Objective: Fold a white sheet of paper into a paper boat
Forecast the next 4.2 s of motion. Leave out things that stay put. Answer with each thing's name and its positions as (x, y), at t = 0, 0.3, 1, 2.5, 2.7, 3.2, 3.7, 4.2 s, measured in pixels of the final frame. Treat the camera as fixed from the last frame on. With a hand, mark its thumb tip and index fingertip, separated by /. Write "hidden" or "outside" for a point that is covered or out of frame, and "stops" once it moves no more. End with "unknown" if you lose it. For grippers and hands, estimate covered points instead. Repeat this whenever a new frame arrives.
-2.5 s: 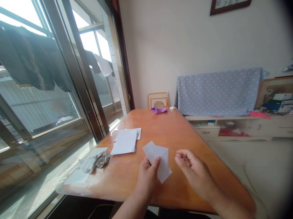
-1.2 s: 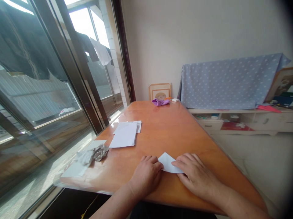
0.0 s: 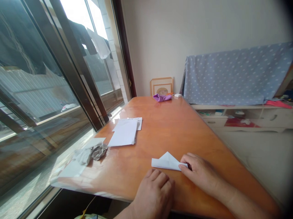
left hand: (172, 192)/(174, 193) (175, 190)/(176, 180) (171, 182)/(171, 173) (174, 183)/(174, 170) (174, 182)/(174, 170) (174, 184)/(173, 171) (173, 183)/(173, 173) (174, 183)/(174, 173)
right hand: (183, 165)/(185, 169) (182, 165)/(185, 169) (184, 163)/(186, 168) (185, 163)/(187, 168) (187, 162)/(186, 163) (176, 184)/(171, 165) (180, 194)/(180, 169) (186, 190)/(183, 166)

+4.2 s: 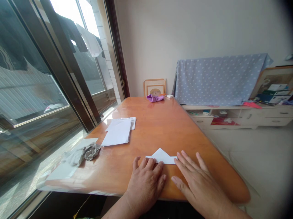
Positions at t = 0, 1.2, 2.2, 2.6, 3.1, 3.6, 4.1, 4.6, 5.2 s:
left hand: (165, 175)/(165, 167) (157, 177)/(157, 163) (161, 178)/(164, 164) (161, 179)/(159, 162) (157, 178)/(157, 161) (156, 176)/(157, 162) (157, 174)/(157, 163) stops
right hand: (175, 180)/(174, 160) (169, 188)/(166, 163) (169, 188)/(166, 164) (169, 188)/(166, 163) (164, 171)/(161, 154) (169, 183)/(166, 163) (180, 178)/(177, 166) (170, 157)/(171, 156) (167, 156)/(170, 156)

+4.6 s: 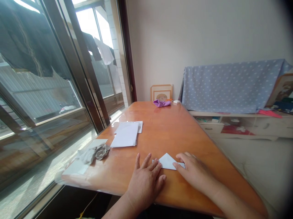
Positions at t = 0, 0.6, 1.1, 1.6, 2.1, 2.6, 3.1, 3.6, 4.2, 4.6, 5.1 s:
folded white paper: (167, 162) (167, 161) (166, 133) (170, 135) (170, 137) (166, 134) (165, 135) (171, 137) stops
left hand: (165, 178)/(165, 167) (165, 179)/(165, 166) (159, 136)/(160, 141) (167, 135)/(165, 142) (157, 129)/(158, 136) (162, 132)/(161, 139) (161, 132)/(161, 139) (166, 132)/(170, 135) (167, 133)/(170, 132) (165, 133)/(162, 132) (164, 133)/(162, 133)
right hand: (177, 162)/(178, 161) (174, 161)/(177, 161) (172, 133)/(175, 137) (170, 140)/(168, 143) (170, 143)/(169, 146) (169, 142)/(169, 147) (177, 132)/(176, 140) (177, 133)/(176, 138) (176, 132)/(171, 137) stops

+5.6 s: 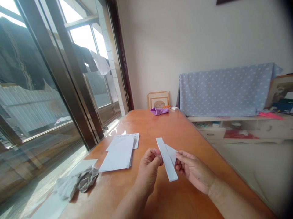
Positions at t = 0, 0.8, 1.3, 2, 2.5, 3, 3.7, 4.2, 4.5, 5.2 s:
folded white paper: (168, 158) (169, 157) (164, 153) (164, 155) (165, 155) (164, 153) (168, 154) (168, 156) (168, 155) (169, 162)
left hand: (162, 157)/(161, 156) (163, 161)/(171, 155) (167, 160)/(169, 158) (164, 156)/(167, 160) (163, 155)/(167, 160) (164, 156)/(167, 161) (166, 159)/(165, 160) (164, 155)/(165, 160) (167, 159)/(166, 164) (169, 160)/(168, 165)
right hand: (177, 153)/(177, 159) (176, 155)/(172, 152) (177, 156)/(172, 158) (179, 153)/(172, 160) (178, 153)/(172, 160) (176, 156)/(170, 165) (173, 162)/(167, 163) (171, 163)/(167, 165) (170, 163)/(165, 161) (177, 160)/(177, 159)

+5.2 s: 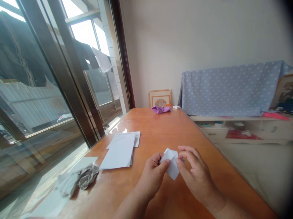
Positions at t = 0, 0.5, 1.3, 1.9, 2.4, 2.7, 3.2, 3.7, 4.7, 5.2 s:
folded white paper: (171, 162) (170, 167) (169, 168) (171, 169) (175, 171) (171, 164) (170, 163) (171, 161) (169, 153) (171, 157)
left hand: (171, 160)/(170, 165) (170, 157)/(171, 166) (171, 160)/(164, 168) (173, 161)/(167, 168) (175, 164)/(172, 170) (168, 155)/(167, 164) (167, 155)/(165, 163) (167, 156)/(167, 161) (167, 156)/(168, 157) (168, 157)/(168, 157)
right hand: (180, 160)/(179, 159) (179, 160)/(180, 165) (176, 161)/(178, 167) (178, 158)/(175, 161) (176, 160)/(176, 160) (180, 154)/(178, 164) (174, 163)/(172, 167) (174, 161)/(176, 167) (176, 163)/(174, 169) (181, 155)/(179, 151)

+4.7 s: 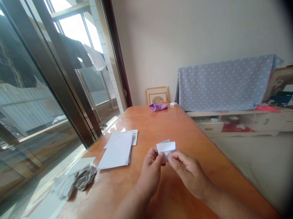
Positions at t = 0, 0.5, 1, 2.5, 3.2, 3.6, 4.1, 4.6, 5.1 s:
folded white paper: (166, 150) (168, 153) (173, 162) (169, 165) (173, 157) (173, 159) (172, 164) (169, 159) (166, 159)
left hand: (164, 153)/(165, 154) (165, 154)/(165, 154) (171, 165)/(169, 155) (167, 156)/(165, 163) (170, 158)/(168, 162) (170, 161)/(170, 164) (169, 158)/(164, 152) (165, 154)/(164, 156) (164, 153)/(162, 155)
right hand: (173, 160)/(171, 165) (177, 151)/(176, 147) (178, 153)/(178, 159) (173, 159)/(172, 161) (176, 152)/(175, 149) (176, 152)/(170, 152) (172, 158)/(169, 161) (178, 165)/(174, 155) (177, 161)/(178, 163)

